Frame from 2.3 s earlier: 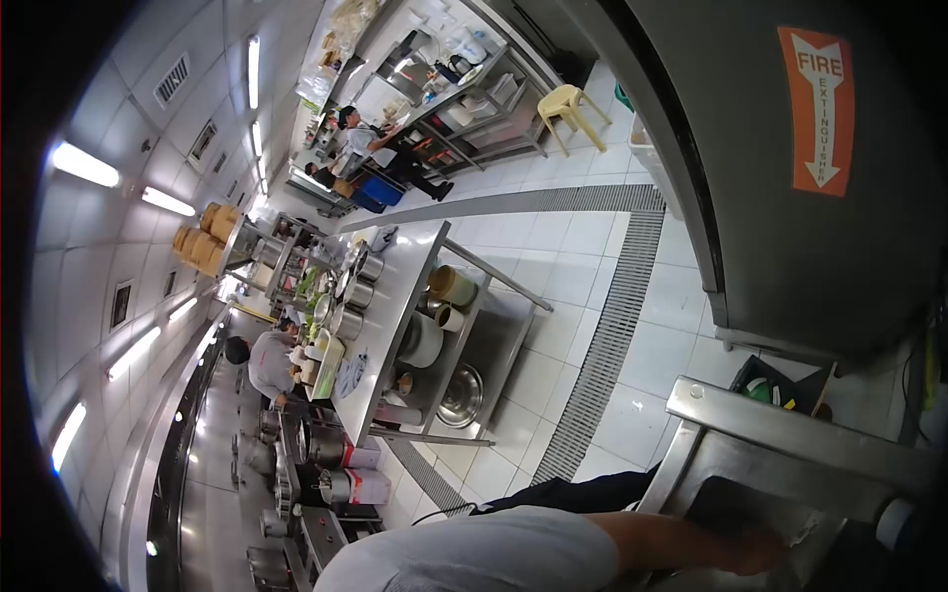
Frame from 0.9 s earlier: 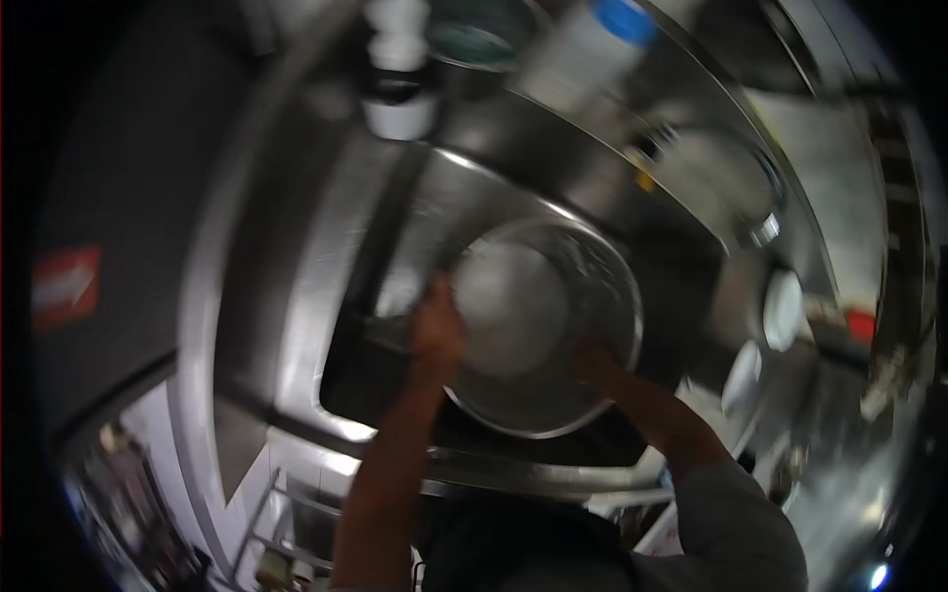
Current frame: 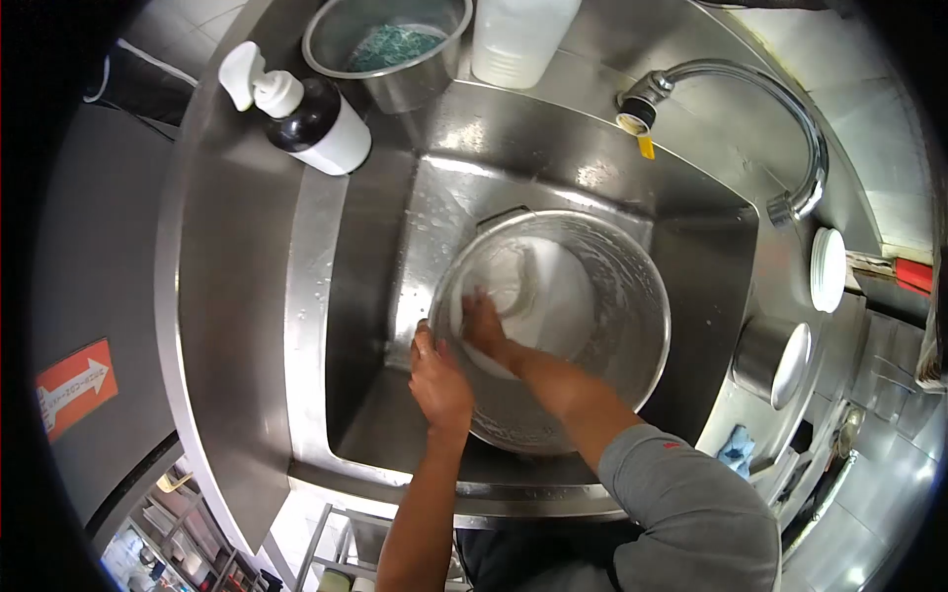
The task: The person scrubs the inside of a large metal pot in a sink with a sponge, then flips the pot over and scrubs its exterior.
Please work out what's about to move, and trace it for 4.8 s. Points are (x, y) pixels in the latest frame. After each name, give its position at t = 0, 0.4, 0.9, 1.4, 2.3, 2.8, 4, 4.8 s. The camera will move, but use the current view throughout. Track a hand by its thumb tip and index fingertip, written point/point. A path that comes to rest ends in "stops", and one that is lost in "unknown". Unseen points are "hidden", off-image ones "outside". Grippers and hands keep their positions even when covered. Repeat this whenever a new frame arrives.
large stainless steel pot: (551, 330) (559, 344) (563, 347) (560, 341) (516, 333) (526, 338) (542, 326) (549, 345)
soapy blue-gray sponge: (476, 296) (613, 306) (570, 424) (573, 425) (549, 245) (572, 367) (496, 398) (638, 321)
left hand: (440, 341)/(421, 321) (449, 334)/(437, 311) (456, 330)/(447, 306) (452, 310)/(445, 285) (409, 354)/(390, 326) (415, 342)/(405, 311) (462, 252)/(455, 215) (442, 316)/(438, 292)
right hand: (465, 319)/(464, 293) (613, 343)/(606, 322) (579, 442)/(559, 423) (580, 437)/(573, 414) (535, 278)/(534, 263) (570, 382)/(565, 367) (498, 407)/(499, 384) (629, 369)/(623, 354)

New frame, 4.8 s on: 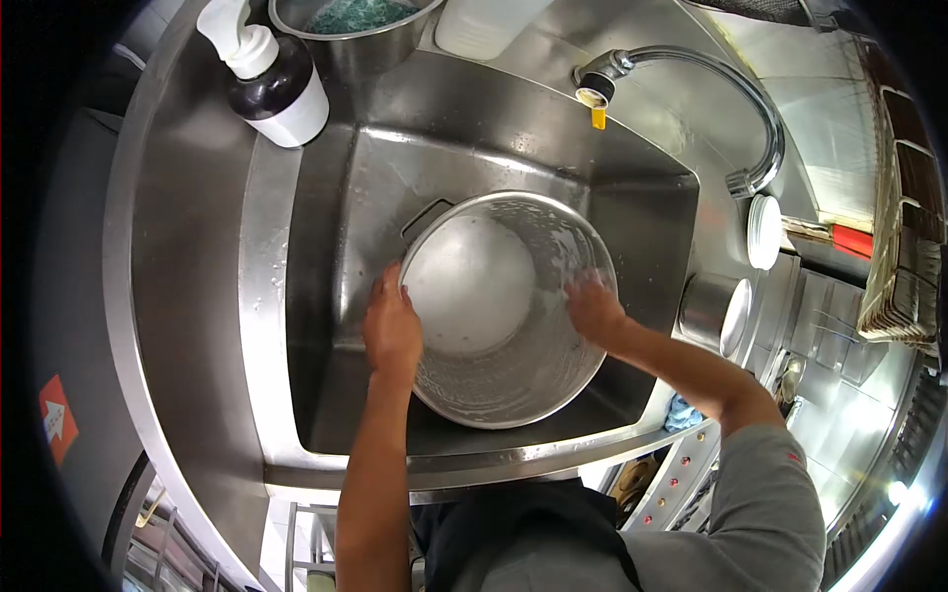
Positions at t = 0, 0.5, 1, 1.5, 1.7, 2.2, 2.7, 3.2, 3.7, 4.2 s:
large stainless steel pot: (508, 309) (520, 298) (512, 296) (506, 292) (504, 294) (507, 293) (513, 296) (530, 280) (514, 281) (497, 276)
soapy blue-gray sponge: (585, 281) (538, 244) (416, 262) (433, 305) (508, 250) (516, 266) (516, 297) (426, 270) (442, 166) (501, 144)
left hand: (398, 289)/(393, 265) (433, 243)/(427, 217) (408, 270)/(396, 248) (402, 271)/(391, 250) (400, 274)/(387, 253) (402, 274)/(391, 255) (410, 269)/(397, 251) (377, 250)/(410, 245) (358, 248)/(393, 245) (383, 251)/(374, 249)
right hand: (581, 327)/(573, 313) (541, 290)/(530, 272) (412, 273)/(420, 264) (439, 315)/(431, 300) (499, 254)/(497, 251) (497, 276)/(492, 260) (501, 312)/(510, 291) (411, 281)/(433, 250) (438, 203)/(434, 158) (512, 177)/(484, 145)

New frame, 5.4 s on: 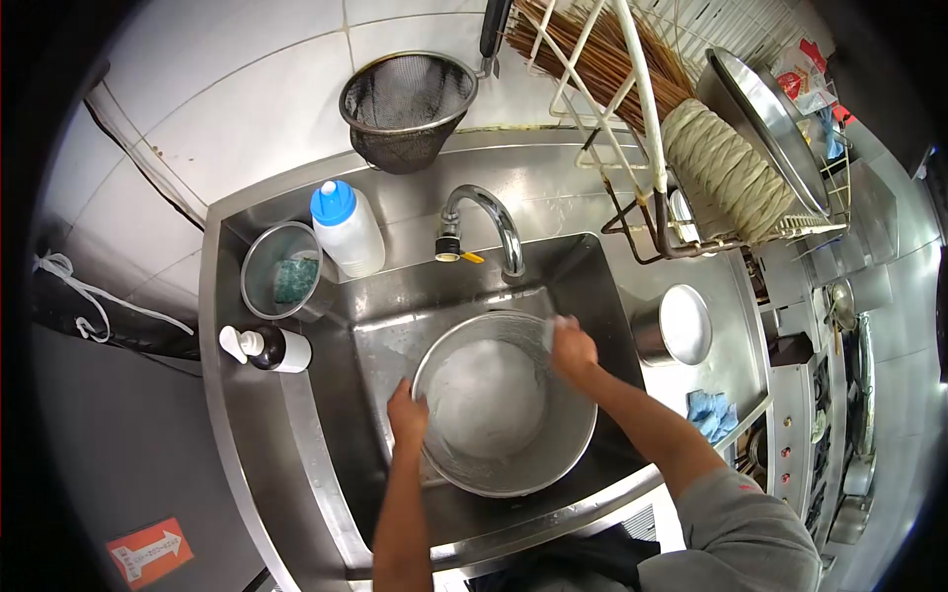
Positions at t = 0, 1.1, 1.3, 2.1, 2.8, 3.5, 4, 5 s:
large stainless steel pot: (504, 404) (464, 369) (458, 377) (469, 373) (473, 400) (441, 393) (474, 400) (491, 404)
soapy blue-gray sponge: (555, 333) (550, 402) (549, 405) (486, 364) (546, 395) (598, 421) (445, 450) (481, 451)
left hand: (419, 393)/(412, 390) (403, 426)/(401, 431) (420, 449)/(415, 454) (409, 441)/(420, 428) (433, 427)/(442, 434) (513, 443)/(507, 437) (533, 499)/(533, 490) (467, 448)/(459, 441)
right hand: (555, 345)/(557, 319) (542, 399)/(559, 388) (538, 408)/(559, 397) (491, 378)/(478, 344) (436, 408)/(443, 414) (595, 414)/(587, 412) (456, 465)/(435, 445) (480, 469)/(474, 444)

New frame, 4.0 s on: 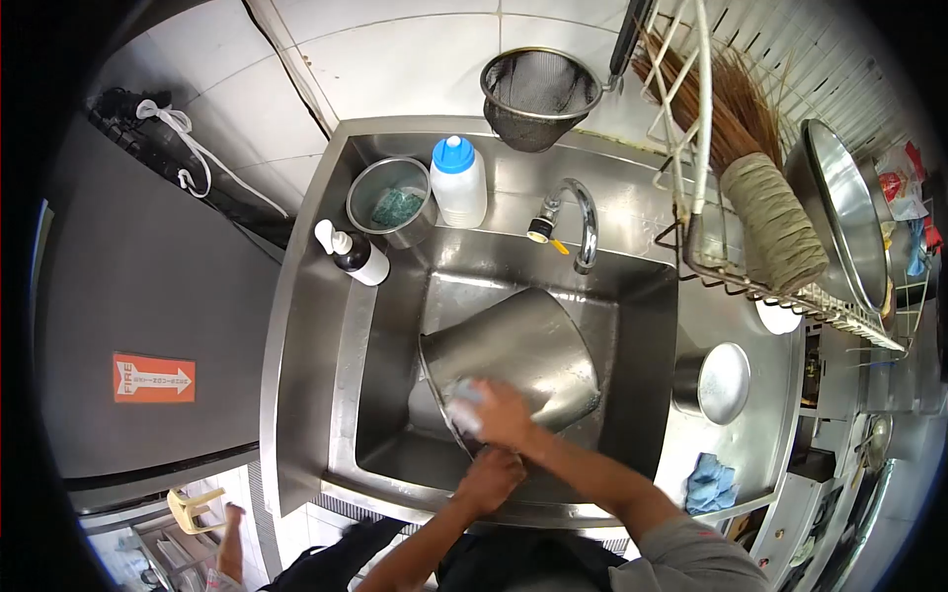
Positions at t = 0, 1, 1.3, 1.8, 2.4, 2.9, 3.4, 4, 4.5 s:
large stainless steel pot: (511, 370) (525, 381) (520, 389) (486, 392) (489, 389) (503, 398) (487, 397) (527, 392) (537, 382)
soapy blue-gray sponge: (467, 403) (497, 415) (549, 405) (491, 416) (536, 358) (506, 411) (507, 418) (725, 378) (720, 363)
left hand: (520, 480)/(524, 472) (486, 411)/(482, 403) (479, 380)/(474, 371) (419, 445)/(411, 431) (451, 440)/(438, 439) (481, 362)/(476, 373) (468, 435)/(473, 429) (467, 395)/(463, 403) (478, 365)/(476, 377)
right hand: (469, 420)/(459, 394) (488, 432)/(493, 406) (536, 409)/(556, 386) (480, 431)/(488, 407) (521, 361)/(543, 339) (510, 420)/(516, 395) (483, 427)/(484, 402) (720, 376)/(744, 364) (709, 362)/(734, 353)

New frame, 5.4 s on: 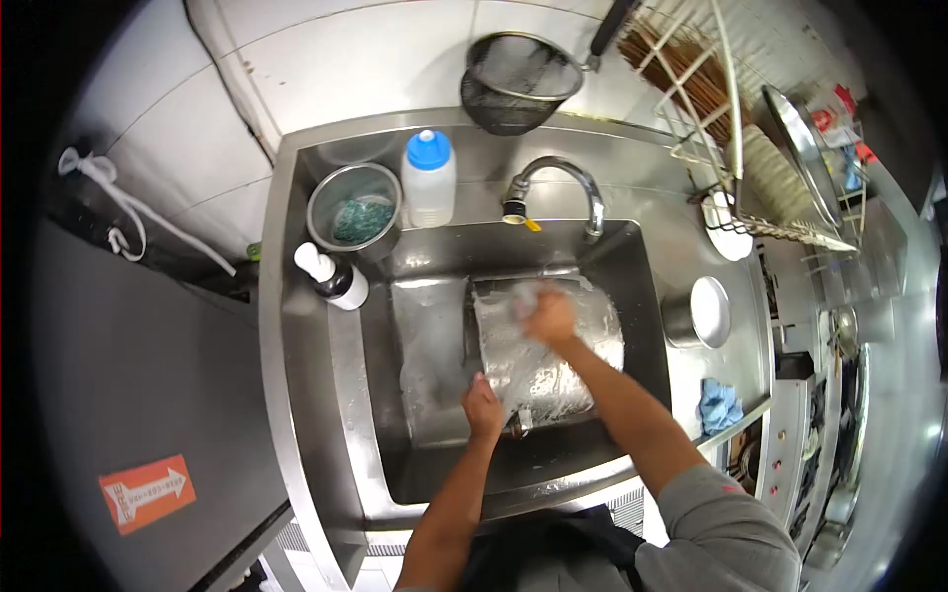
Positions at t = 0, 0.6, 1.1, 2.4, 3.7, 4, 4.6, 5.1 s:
large stainless steel pot: (545, 352) (551, 367) (553, 369) (548, 340) (535, 356) (526, 358) (490, 352) (526, 350)
soapy blue-gray sponge: (527, 300) (609, 351) (515, 365) (503, 342) (500, 379) (512, 414) (550, 357) (564, 303)
left hand: (484, 375)/(488, 386) (503, 350)/(493, 362) (505, 392)/(501, 394) (514, 399)/(509, 400) (445, 373)/(479, 360) (436, 362)/(468, 349) (473, 349)/(467, 351) (494, 378)/(484, 376)
right hand: (519, 303)/(536, 300) (600, 352)/(617, 339) (513, 366)/(522, 340) (504, 351)/(506, 332) (499, 400)/(490, 374) (508, 433)/(495, 410) (544, 354)/(549, 330) (555, 309)/(556, 290)

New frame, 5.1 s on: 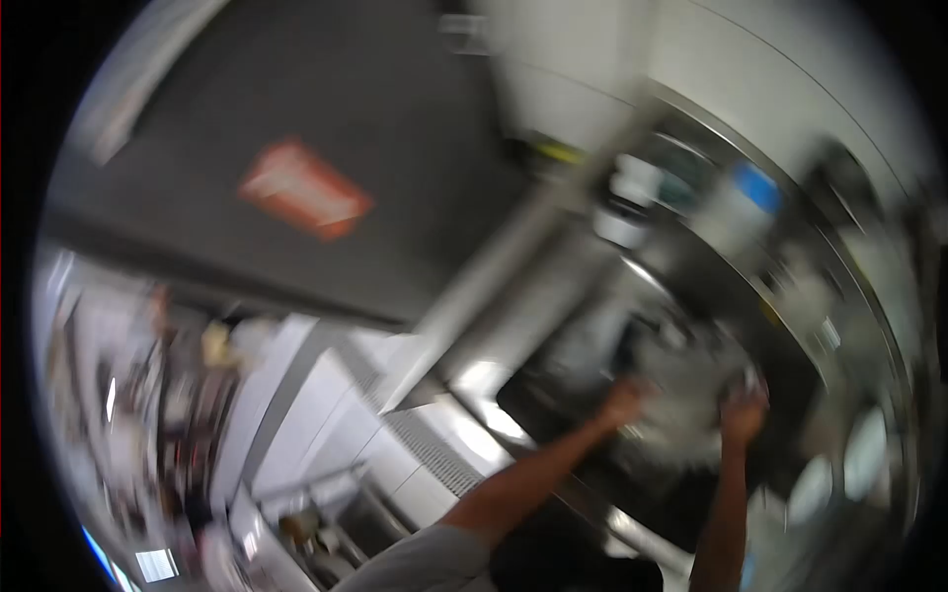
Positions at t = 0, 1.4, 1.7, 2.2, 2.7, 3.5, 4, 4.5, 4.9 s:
large stainless steel pot: (686, 397) (688, 408) (687, 407) (687, 409) (686, 411) (687, 409) (687, 408) (691, 413) (689, 436)
soapy blue-gray sponge: (744, 388) (685, 411) (670, 378) (677, 309) (671, 337) (736, 372) (698, 349) (708, 376) (717, 446)
left hand: (647, 393)/(639, 385) (643, 402)/(625, 410) (638, 403)/(623, 412) (642, 405)/(628, 413) (637, 410)/(627, 415) (640, 408)/(625, 415) (637, 410)/(624, 413) (640, 408)/(623, 419) (652, 406)/(633, 409)
right hand: (734, 386)/(747, 374) (671, 414)/(680, 399) (665, 372)/(672, 361) (666, 330)/(668, 322) (656, 358)/(662, 343) (721, 389)/(729, 367) (694, 360)/(689, 338) (697, 387)/(706, 363) (700, 464)/(719, 441)

